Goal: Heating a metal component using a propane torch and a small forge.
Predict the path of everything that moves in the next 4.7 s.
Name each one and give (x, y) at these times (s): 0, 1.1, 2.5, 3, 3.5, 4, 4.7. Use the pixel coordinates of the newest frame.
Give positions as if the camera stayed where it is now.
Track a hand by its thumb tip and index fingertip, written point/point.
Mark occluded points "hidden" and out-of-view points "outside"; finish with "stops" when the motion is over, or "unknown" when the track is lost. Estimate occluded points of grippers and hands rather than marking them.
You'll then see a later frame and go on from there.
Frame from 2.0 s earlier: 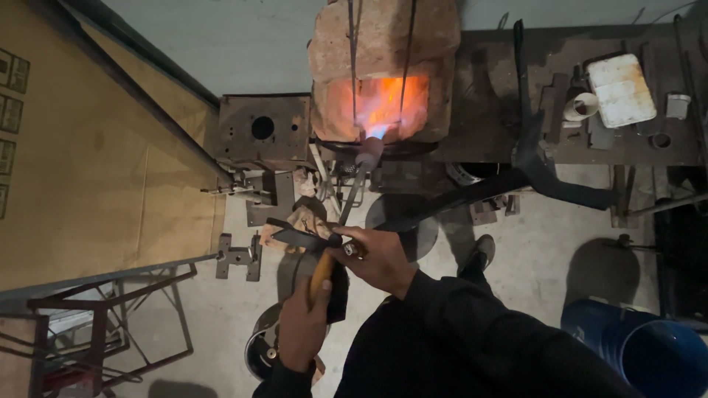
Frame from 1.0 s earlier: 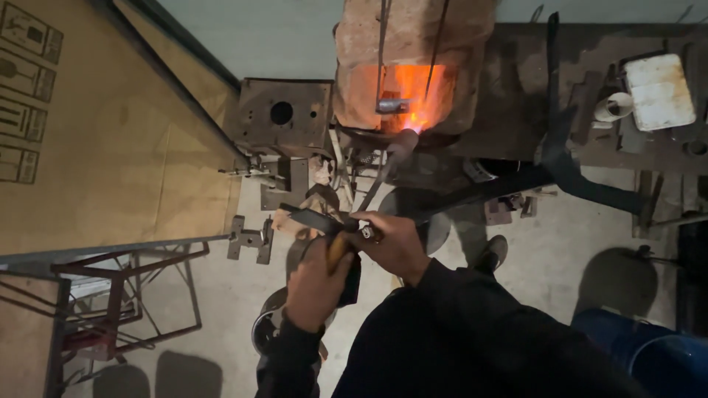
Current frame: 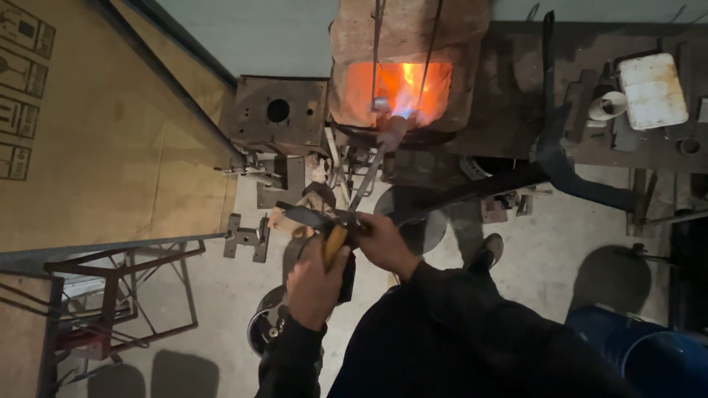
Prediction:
propane torch with yellow handle: (347, 217) (332, 204) (337, 151) stops
small amber lighter: (362, 227) (352, 209) (649, 170) (637, 164) (643, 162) stops
left hand: (349, 245)/(329, 238) (334, 242)/(307, 230) (323, 192)/(310, 168) (325, 192)/(313, 169) stops
right hand: (351, 236)/(345, 228) (330, 218)/(336, 217) (621, 161)/(626, 159) (609, 162)/(614, 153) (616, 161)/(617, 152) stops

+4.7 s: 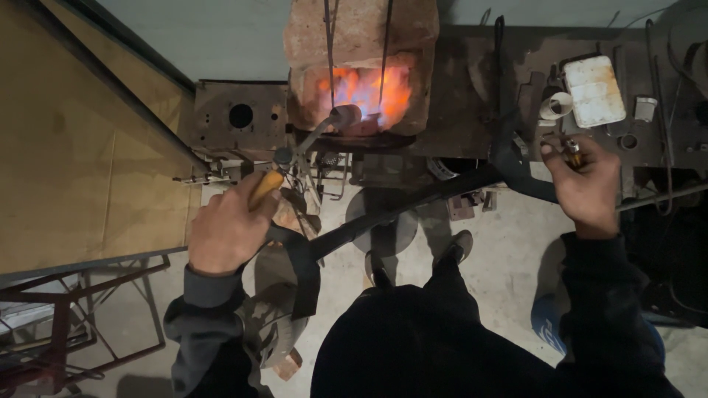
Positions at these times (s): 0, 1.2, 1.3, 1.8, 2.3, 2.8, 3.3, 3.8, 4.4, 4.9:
propane torch with yellow handle: (289, 158) (290, 157) (290, 157) (291, 158) (291, 157) (297, 177) (290, 174) stops
left hand: (274, 202)/(261, 179) (275, 201)/(262, 179) (275, 202)/(261, 178) (275, 203)/(262, 179) (275, 202)/(262, 178) (280, 223)/(269, 194) (275, 219)/(260, 192) (275, 216)/(254, 218) (274, 223)/(253, 223) (276, 222)/(255, 218)

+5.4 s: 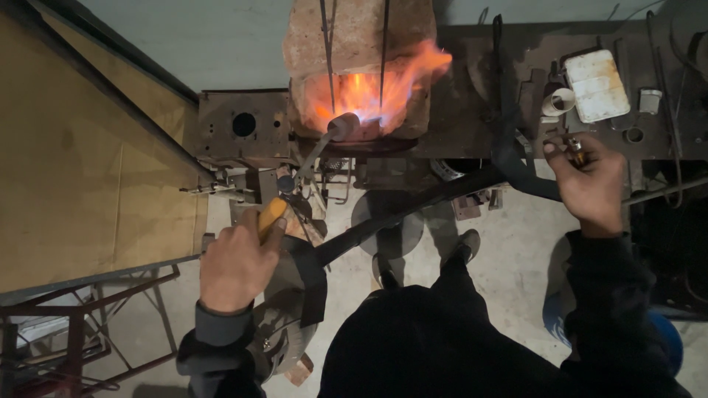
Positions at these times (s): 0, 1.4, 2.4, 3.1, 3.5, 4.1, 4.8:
small amber lighter: (577, 153) (579, 152) (581, 152) (587, 171) (541, 99) hidden hidden
right hand: (552, 149)/(553, 145) (553, 149)/(556, 145) (554, 149)/(558, 144) (586, 166)/(586, 164) (564, 129)/(571, 130) (538, 190)/(546, 170) (563, 184)/(562, 176)

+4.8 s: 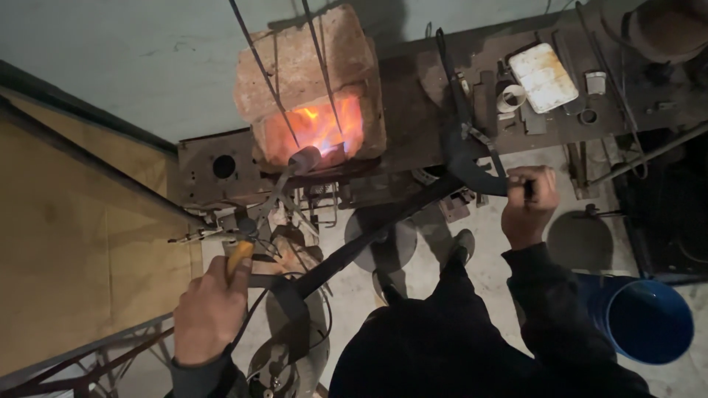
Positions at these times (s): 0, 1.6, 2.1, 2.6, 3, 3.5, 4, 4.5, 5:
propane torch with yellow handle: (253, 224) hidden hidden (264, 219) (240, 230) (241, 225) (236, 227) (237, 225) (240, 222)
small amber lighter: hidden (527, 37) (635, 73) (609, 101) (586, 126) stops
right hand: (513, 184)/(510, 177) (505, 66)/(512, 80) (615, 118)/(632, 125) (496, 294)/(494, 296) (474, 279)/(473, 281) (481, 287)/(477, 280) (578, 196)/(576, 192) (491, 158)/(502, 151) (486, 164)/(486, 156)

